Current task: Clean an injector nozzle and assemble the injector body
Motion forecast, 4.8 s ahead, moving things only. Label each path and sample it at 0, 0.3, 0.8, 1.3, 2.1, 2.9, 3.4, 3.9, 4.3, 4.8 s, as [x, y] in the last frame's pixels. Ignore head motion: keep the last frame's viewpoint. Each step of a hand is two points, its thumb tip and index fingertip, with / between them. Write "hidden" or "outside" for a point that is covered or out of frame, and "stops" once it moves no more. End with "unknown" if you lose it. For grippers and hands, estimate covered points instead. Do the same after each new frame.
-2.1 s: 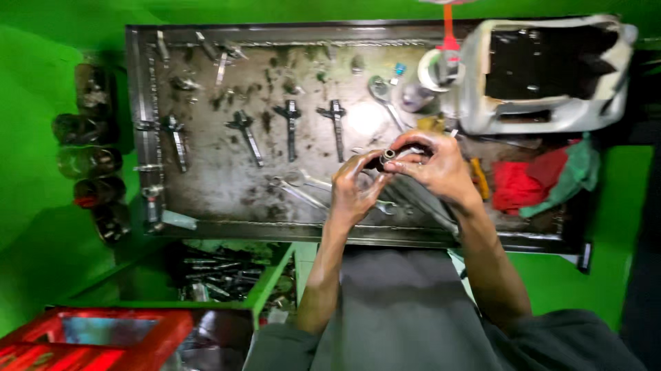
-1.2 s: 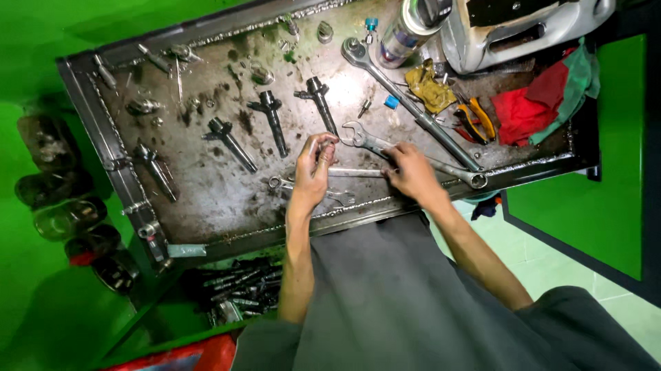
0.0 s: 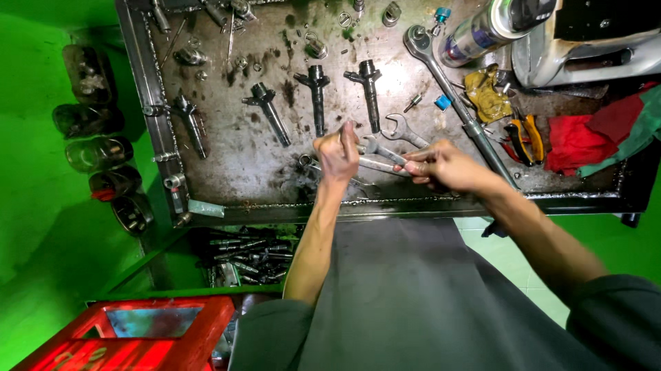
small silver combination wrench: [398, 158] [397, 149] [397, 144] [396, 144] [404, 139] [410, 148] [392, 158] stops
steel nozzle cap nut: [346, 147] [353, 147] [360, 143] [354, 137] [355, 123] [348, 129] [368, 135] [350, 119] [319, 21] [312, 24]
left hand: [344, 125]/[357, 149] [351, 118]/[371, 134] [360, 125]/[375, 134] [348, 121]/[356, 117] [355, 125]/[362, 123] [343, 141]/[348, 123] [356, 144]/[358, 127] [342, 141]/[336, 121] [298, 142]/[298, 137] [311, 97]/[313, 90]
right hand: [404, 165]/[399, 171] [429, 170]/[406, 146] [421, 169]/[402, 144] [407, 160]/[400, 152] [410, 153]/[410, 153] [415, 164]/[416, 154] [379, 148]/[383, 124] [352, 123]/[357, 112] [322, 29]/[317, 10] [327, 30]/[323, 8]

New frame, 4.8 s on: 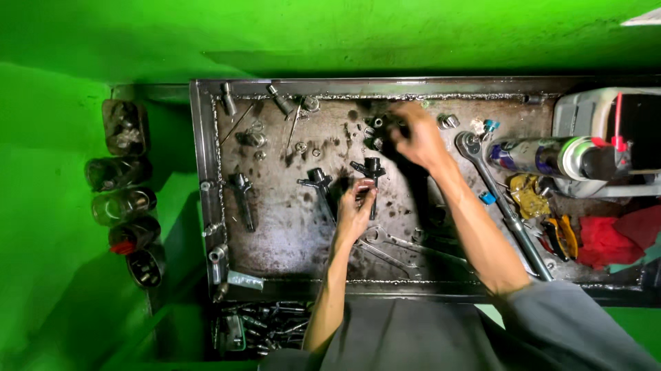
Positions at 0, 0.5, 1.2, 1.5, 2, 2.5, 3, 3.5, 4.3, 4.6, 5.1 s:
small silver combination wrench: [456, 262] [456, 262] [456, 262] [456, 262] [456, 262] [476, 258] [522, 303] [520, 308] [515, 295] [515, 300] [523, 292]
steel nozzle cap nut: [428, 111] [439, 111] [399, 218] [387, 229] [380, 239] [411, 250] [445, 270] [442, 262] [440, 255] [442, 258] [455, 252]
left hand: [371, 191]/[374, 183] [378, 190]/[379, 182] [412, 220]/[407, 214] [406, 226]/[401, 219] [377, 243]/[383, 227] [405, 241]/[413, 238] [442, 250]/[450, 244] [433, 248]/[439, 242] [440, 237]/[450, 240] [433, 246]/[440, 239] [452, 245]/[453, 227]
right hand: [391, 132]/[390, 116] [424, 112]/[431, 104] [437, 184]/[443, 174] [439, 171]/[443, 165] [453, 230]/[453, 218] [466, 257]/[460, 248] [522, 292]/[504, 277] [504, 296]/[490, 294] [517, 278]/[491, 261] [501, 287]/[494, 289] [507, 282]/[498, 276]

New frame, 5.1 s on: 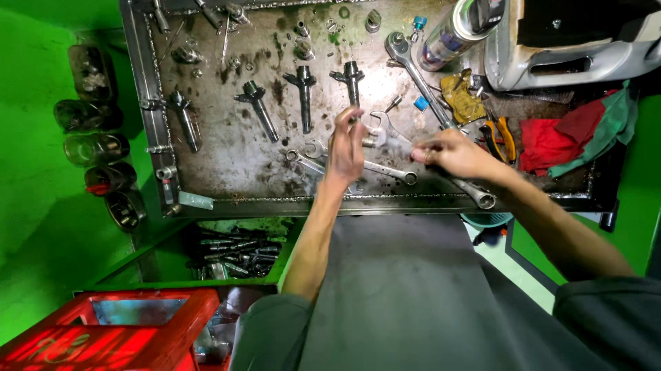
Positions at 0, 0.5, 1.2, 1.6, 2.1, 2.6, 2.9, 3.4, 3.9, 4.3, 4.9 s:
small silver combination wrench: [406, 146] [405, 142] [403, 141] [401, 142] [401, 141] [404, 140] [404, 142] [393, 144] [386, 148] [390, 145] [391, 143]
steel nozzle cap nut: [364, 134] [363, 124] [367, 130] [366, 132] [356, 135] [363, 134] [354, 136] [340, 136] [350, 150] [354, 140] [356, 137]
left hand: [359, 125]/[361, 109] [358, 121]/[365, 115] [358, 128]/[365, 131] [367, 134]/[368, 140] [364, 132]/[361, 143] [357, 137]/[361, 135] [357, 147]/[358, 141] [337, 142]/[333, 134] [338, 136]/[351, 155] [341, 126]/[355, 139] [343, 121]/[360, 131]
right hand: [416, 161]/[412, 160] [413, 159]/[412, 153] [407, 155]/[410, 148] [409, 151]/[410, 147] [407, 155]/[411, 149] [405, 160]/[408, 154] [405, 153]/[409, 154] [401, 162]/[400, 157] [408, 167]/[397, 157] [408, 168]/[400, 158] [400, 167]/[399, 158]

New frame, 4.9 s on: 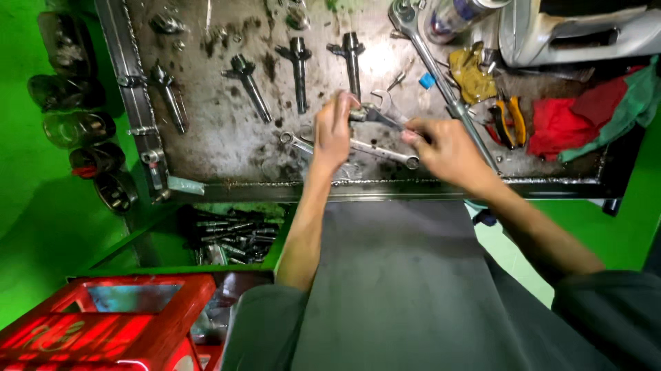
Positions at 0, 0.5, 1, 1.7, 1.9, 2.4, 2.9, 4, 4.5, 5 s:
small silver combination wrench: [397, 125] [413, 123] [414, 135] [424, 138] stops
steel nozzle cap nut: [356, 114] [361, 106] [358, 100] [386, 88] [382, 77] [376, 59] [365, 60] [373, 67] [371, 77] [373, 78]
aerosol spray can with red straw: [456, 14] [456, 14] [456, 14] [456, 14] outside [442, 112] [426, 121] [439, 114] [488, 23] [466, 46]
left hand: [342, 96]/[361, 108] [353, 105]/[359, 106] [353, 109]/[361, 92] [395, 96]/[394, 80] [389, 84]/[389, 65] [391, 60]/[381, 50] [383, 66]/[373, 58] [386, 75]/[380, 61] [361, 67]/[355, 61] [365, 68]/[370, 62]
right hand: [404, 148]/[403, 138] [419, 136]/[418, 148] [417, 152]/[416, 144] [439, 28]/outside outside [415, 132]/[425, 88] [408, 142]/[415, 100] [420, 138]/[432, 94] [459, 19]/outside [440, 55]/[472, 10]

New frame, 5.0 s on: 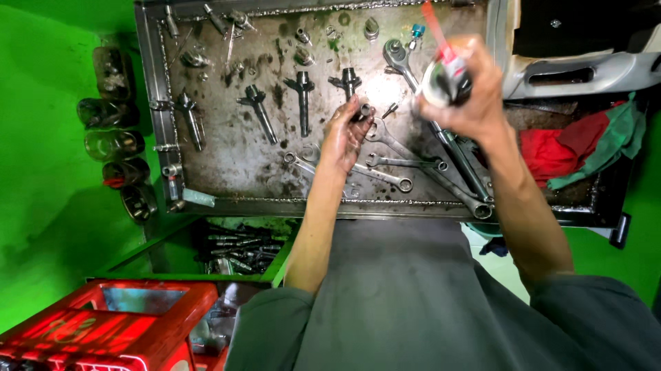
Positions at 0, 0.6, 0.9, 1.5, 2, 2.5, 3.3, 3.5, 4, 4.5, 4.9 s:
steel nozzle cap nut: [365, 111] [366, 107] [374, 109] [376, 134] [391, 146] [374, 146] [374, 147] [383, 146] [377, 123] [370, 83] [372, 83]
aerosol spray can with red straw: [442, 87] [459, 40] [453, 33] stops
left hand: [357, 103]/[362, 97] [358, 101]/[366, 98] [366, 98]/[365, 98] [387, 131]/[373, 133] [399, 143]/[381, 142] [369, 141]/[365, 146] [382, 143]/[369, 141] [389, 150]/[375, 141] [349, 145]/[341, 135] [349, 97]/[339, 76] [356, 92]/[355, 93]
right hand: [416, 94]/[440, 58] [430, 34]/[483, 1] [450, 41]/[534, 2] [390, 144]/[394, 141] [408, 152]/[407, 153] [422, 146]/[416, 150] [453, 128]/[461, 127] [393, 164]/[394, 131] [372, 128]/[371, 119] [370, 94]/[378, 71] [389, 112]/[394, 98]

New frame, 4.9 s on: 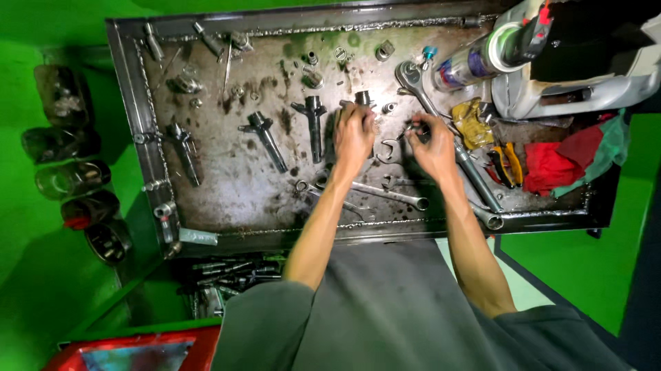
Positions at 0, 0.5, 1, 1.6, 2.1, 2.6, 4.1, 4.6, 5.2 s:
small steel injector nozzle: hidden hidden [380, 116] [396, 127] [371, 129] [388, 139] [367, 133] [372, 137] [359, 136]
left hand: [373, 116]/[371, 117] [365, 115]/[361, 120] [391, 114]/[394, 101] [399, 136]/[395, 121] [369, 140]/[369, 130] [388, 150]/[383, 139] [369, 140]/[371, 133] [371, 139]/[375, 133] [351, 141]/[356, 138]
right hand: [409, 136]/[414, 122] [406, 133]/[409, 119] [408, 96]/[405, 83] [394, 124]/[398, 118] [409, 117]/[413, 116] [380, 145]/[381, 134] [406, 132]/[402, 139] [372, 150]/[378, 139] [404, 138]/[401, 144]

